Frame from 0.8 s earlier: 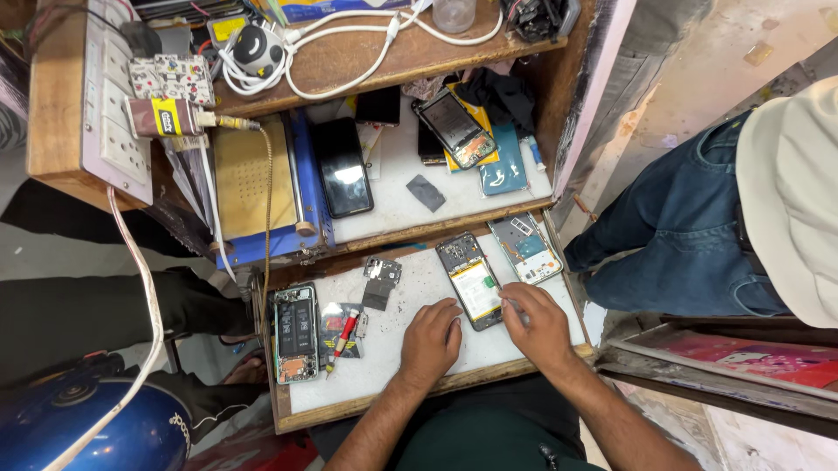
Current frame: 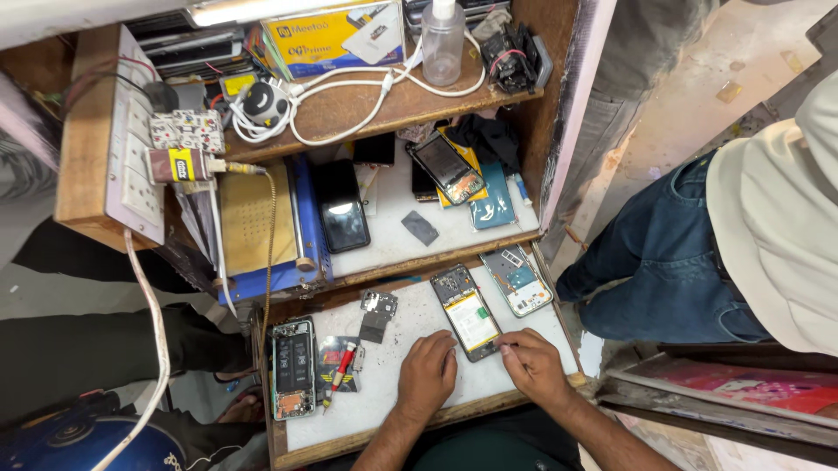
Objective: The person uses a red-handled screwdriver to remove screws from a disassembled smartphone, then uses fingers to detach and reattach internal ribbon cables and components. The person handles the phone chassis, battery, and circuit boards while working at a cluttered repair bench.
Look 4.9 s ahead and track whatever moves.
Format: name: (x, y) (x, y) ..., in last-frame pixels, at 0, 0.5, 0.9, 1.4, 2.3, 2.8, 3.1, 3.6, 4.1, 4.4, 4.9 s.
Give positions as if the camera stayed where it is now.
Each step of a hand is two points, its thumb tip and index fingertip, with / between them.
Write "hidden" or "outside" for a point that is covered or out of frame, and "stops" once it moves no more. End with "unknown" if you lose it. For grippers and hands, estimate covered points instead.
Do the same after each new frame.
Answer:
right hand: (499, 344)/(503, 356) (508, 335)/(504, 353) (511, 327)/(503, 346) (508, 326)/(500, 346) (508, 328)/(500, 347) (505, 327)/(498, 346) stops

